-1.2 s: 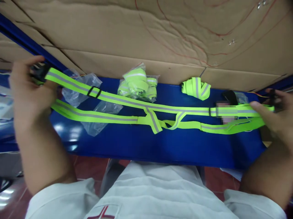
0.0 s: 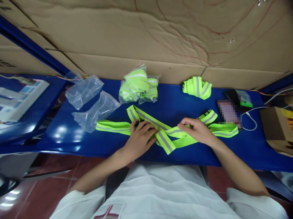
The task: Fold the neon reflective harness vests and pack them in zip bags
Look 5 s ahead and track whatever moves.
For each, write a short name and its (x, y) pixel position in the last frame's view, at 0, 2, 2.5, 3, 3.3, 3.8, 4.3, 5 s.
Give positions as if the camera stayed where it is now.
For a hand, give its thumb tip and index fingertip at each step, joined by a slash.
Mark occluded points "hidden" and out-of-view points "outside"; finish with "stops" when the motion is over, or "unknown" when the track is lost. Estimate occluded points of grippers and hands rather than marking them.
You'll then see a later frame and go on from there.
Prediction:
neon reflective harness vest: (167, 133) hidden hidden (178, 146) (176, 144) (174, 143) (174, 142) (177, 144)

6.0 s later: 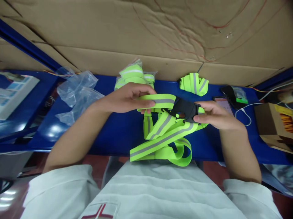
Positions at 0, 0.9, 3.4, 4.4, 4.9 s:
neon reflective harness vest: (170, 127) (180, 132) (188, 115) (119, 85) (136, 86)
left hand: (158, 107)/(155, 104) (154, 84)/(158, 117) unknown
right hand: (190, 121)/(188, 118) (209, 117)/(196, 114) (230, 121)/(206, 97) (213, 161)/(204, 156) (251, 120)/(246, 121)

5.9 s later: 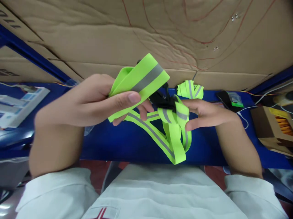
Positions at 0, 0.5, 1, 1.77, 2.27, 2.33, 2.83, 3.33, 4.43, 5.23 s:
neon reflective harness vest: (156, 105) (160, 102) (160, 98) (169, 111) (161, 115) (160, 115) (164, 121) (162, 127) (167, 127) (170, 123)
left hand: (138, 92)/(153, 112) (143, 73)/(161, 83) (140, 73)/(164, 75) (169, 103)/(166, 112) (168, 102)/(169, 98) (168, 105)/(170, 97) (171, 111)/(173, 106) unknown
right hand: (183, 130)/(167, 116) (168, 111)/(176, 80) (185, 89)/(178, 81) (179, 92)/(179, 95) (169, 98)/(164, 96) (169, 99)/(164, 96) (164, 102)/(163, 108) (168, 110)/(170, 102) (169, 105)/(163, 109) (165, 106)/(173, 112)

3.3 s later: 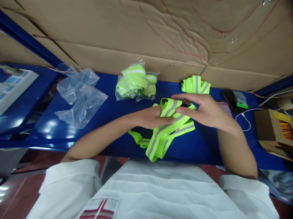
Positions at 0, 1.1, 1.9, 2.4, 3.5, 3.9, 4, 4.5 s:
neon reflective harness vest: (167, 127) (173, 127) (177, 123) (174, 123) (173, 117) (174, 114) (173, 111) (171, 110)
right hand: (176, 108)/(177, 99) (178, 103)/(169, 107) (174, 105)/(180, 111) (175, 100)/(176, 112) (170, 109)/(168, 99) (179, 100)/(180, 105) (180, 96)/(177, 102) (176, 98)/(175, 86)

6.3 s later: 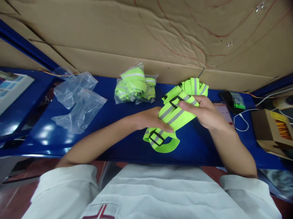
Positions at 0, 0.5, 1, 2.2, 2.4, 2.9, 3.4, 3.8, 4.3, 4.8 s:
neon reflective harness vest: (173, 117) (175, 115) (169, 116) (191, 102) (189, 100) (186, 100) (183, 104) (184, 97) (183, 97) (175, 115)
left hand: (175, 134)/(176, 125) (175, 132)/(176, 126) (173, 129)/(171, 123) (173, 107)/(179, 108) (170, 108)/(172, 108) (174, 109)/(169, 104) (173, 111)/(170, 106) (171, 104)/(173, 102) (165, 105)/(167, 95) (177, 121)/(175, 114)
right hand: (177, 106)/(176, 106) (184, 101)/(183, 103) (175, 100)/(175, 92) (196, 89)/(190, 87) (196, 90)/(190, 86) (190, 93)/(188, 85) (191, 94)/(184, 98) (195, 84)/(186, 88) (189, 89)/(184, 91) (177, 104)/(176, 102)

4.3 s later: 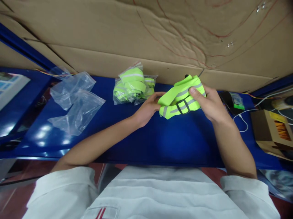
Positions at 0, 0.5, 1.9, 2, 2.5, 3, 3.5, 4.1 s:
neon reflective harness vest: (182, 98) (174, 116) (174, 112) (177, 107) (176, 107) (173, 107) (173, 107) (175, 110)
left hand: (164, 106)/(166, 95) (177, 122)/(175, 114) (182, 131)/(184, 122) (181, 125)/(183, 120) (175, 125)/(170, 127) (172, 125)/(170, 122) (169, 105)/(157, 109) (163, 110)/(159, 112)
right hand: (189, 90)/(184, 91) (177, 106)/(176, 103) (175, 101)/(176, 90) (177, 100)/(177, 91) (183, 99)/(174, 96) (179, 99)/(177, 94) (175, 104)/(178, 91) (177, 106)/(176, 97)

